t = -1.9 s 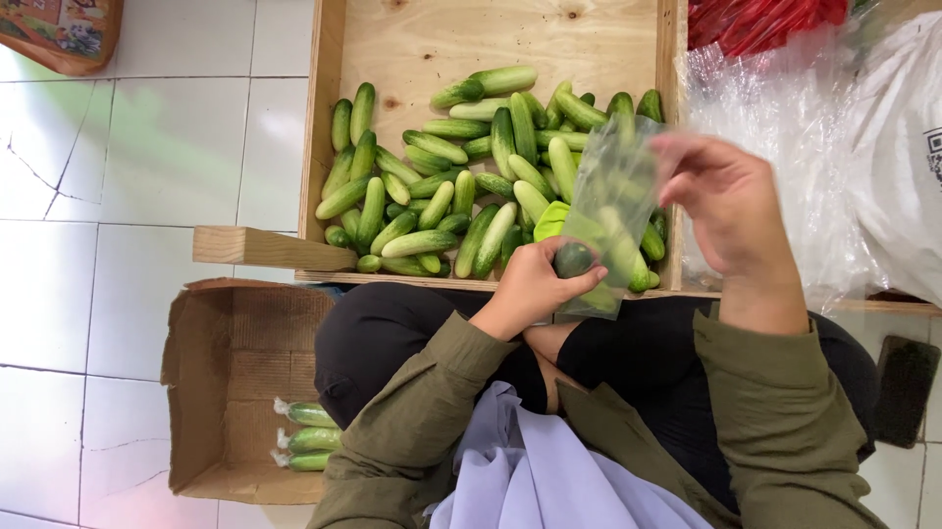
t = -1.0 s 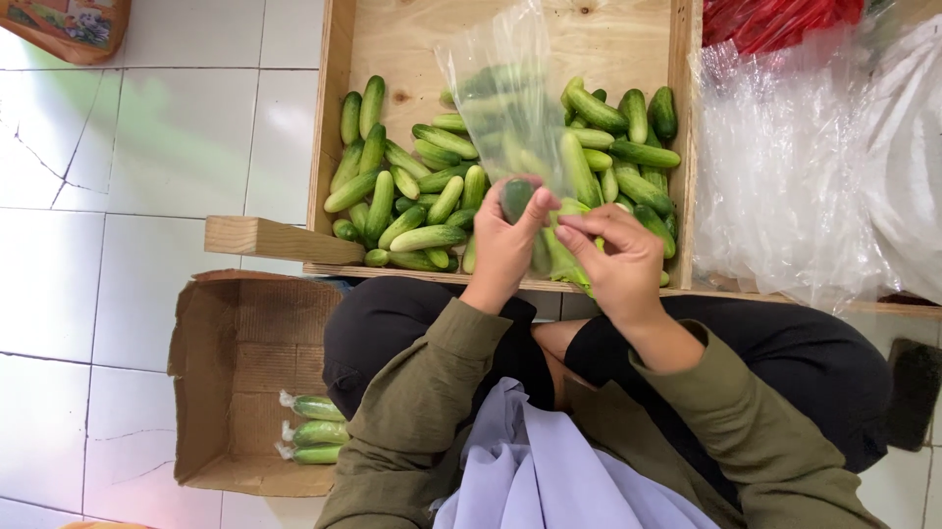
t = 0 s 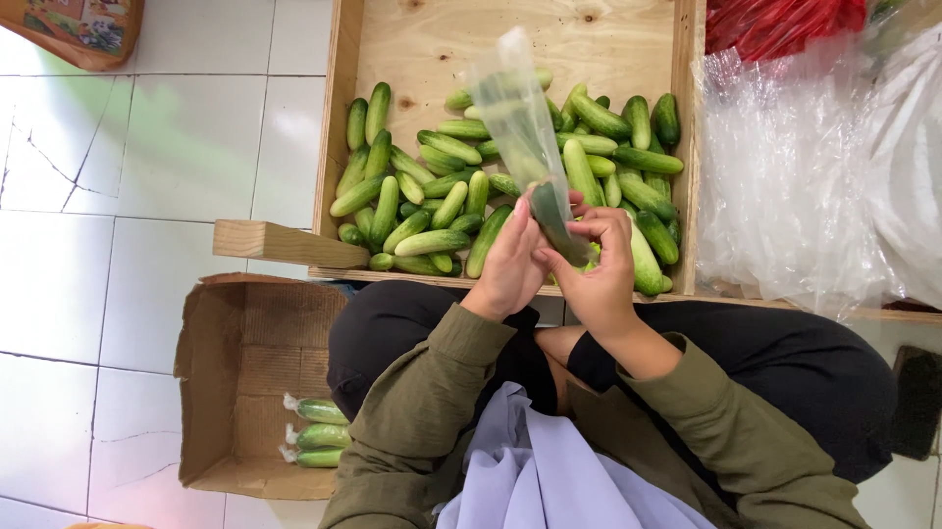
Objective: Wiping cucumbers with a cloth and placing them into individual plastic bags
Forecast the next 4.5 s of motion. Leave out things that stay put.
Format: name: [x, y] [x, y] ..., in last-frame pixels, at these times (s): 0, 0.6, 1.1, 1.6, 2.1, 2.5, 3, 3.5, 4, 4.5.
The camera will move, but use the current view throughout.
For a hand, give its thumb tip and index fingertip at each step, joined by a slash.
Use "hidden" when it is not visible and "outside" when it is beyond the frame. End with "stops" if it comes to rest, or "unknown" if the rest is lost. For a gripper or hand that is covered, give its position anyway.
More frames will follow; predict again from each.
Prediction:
cucumber in a clear plastic bag: [551, 215] [556, 206] [542, 208] [519, 236] [567, 250] [569, 250] [567, 297] [562, 307] [566, 317] [551, 316]
left hand: [519, 207]/[555, 188] [560, 217]/[556, 175] [556, 216]/[546, 173] [546, 205]/[540, 181] [609, 263]/[594, 221] [610, 262]/[595, 231] [620, 293]/[609, 303] [604, 257]/[587, 301] [621, 275]/[592, 313] [615, 270]/[586, 303]
right hand: [539, 245]/[575, 229] [557, 232]/[583, 226] [537, 251]/[569, 228] [541, 260]/[543, 256] [596, 224]/[622, 194] [601, 218]/[610, 217] [608, 232]/[614, 226] [575, 284]/[561, 235] [621, 225]/[609, 226] [596, 278]/[596, 194]

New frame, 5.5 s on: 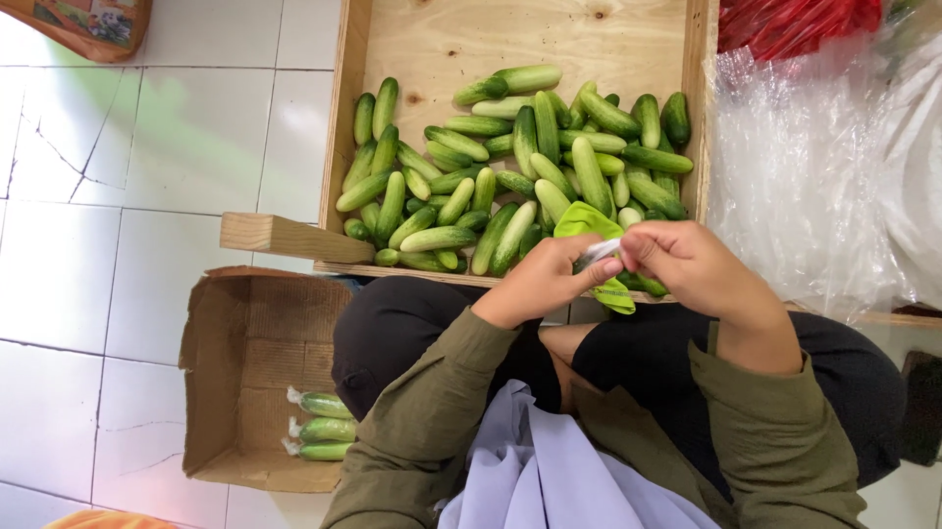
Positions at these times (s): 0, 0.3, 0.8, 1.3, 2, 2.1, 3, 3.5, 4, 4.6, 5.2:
cucumber in a clear plastic bag: [583, 267] [587, 263] [605, 300] [612, 257] [600, 233] [587, 223] [574, 213] [581, 228] [595, 255] [575, 251] [574, 258]
left hand: [622, 261]/[610, 270] [608, 268]/[597, 257] [606, 258]/[598, 254] [571, 211]/[567, 218] [565, 198]/[550, 219] [557, 195]/[546, 214] [572, 211]/[571, 206] [595, 238]/[582, 220] [598, 248]/[587, 239] [585, 226]/[582, 213] [584, 219]/[581, 208]
right hand: [622, 231]/[630, 275] [615, 233]/[618, 257] [621, 216]/[615, 211] [558, 229]/[553, 234] [553, 239]/[556, 248] [548, 242]/[550, 250] [584, 215]/[588, 223] [589, 223]/[588, 234] [596, 220]/[583, 204] [591, 219]/[593, 224] [588, 227]/[598, 226]

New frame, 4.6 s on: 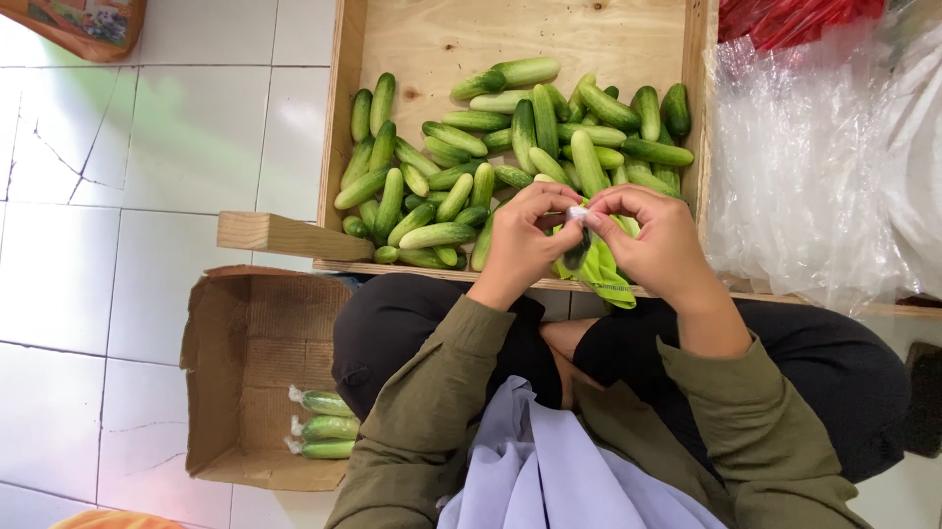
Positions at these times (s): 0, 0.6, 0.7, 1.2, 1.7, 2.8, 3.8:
left hand: [585, 220]/[582, 207] [584, 214]/[581, 202] [583, 216]/[580, 202] [586, 220]/[583, 205] [578, 217]/[575, 203] [601, 229]/[601, 218] [610, 241]/[612, 222]
right hand: [591, 213]/[592, 218] [588, 221]/[598, 220] [590, 219]/[598, 219] [594, 209]/[603, 212] [590, 215]/[587, 193] [617, 195]/[614, 209] [627, 192]/[624, 202]

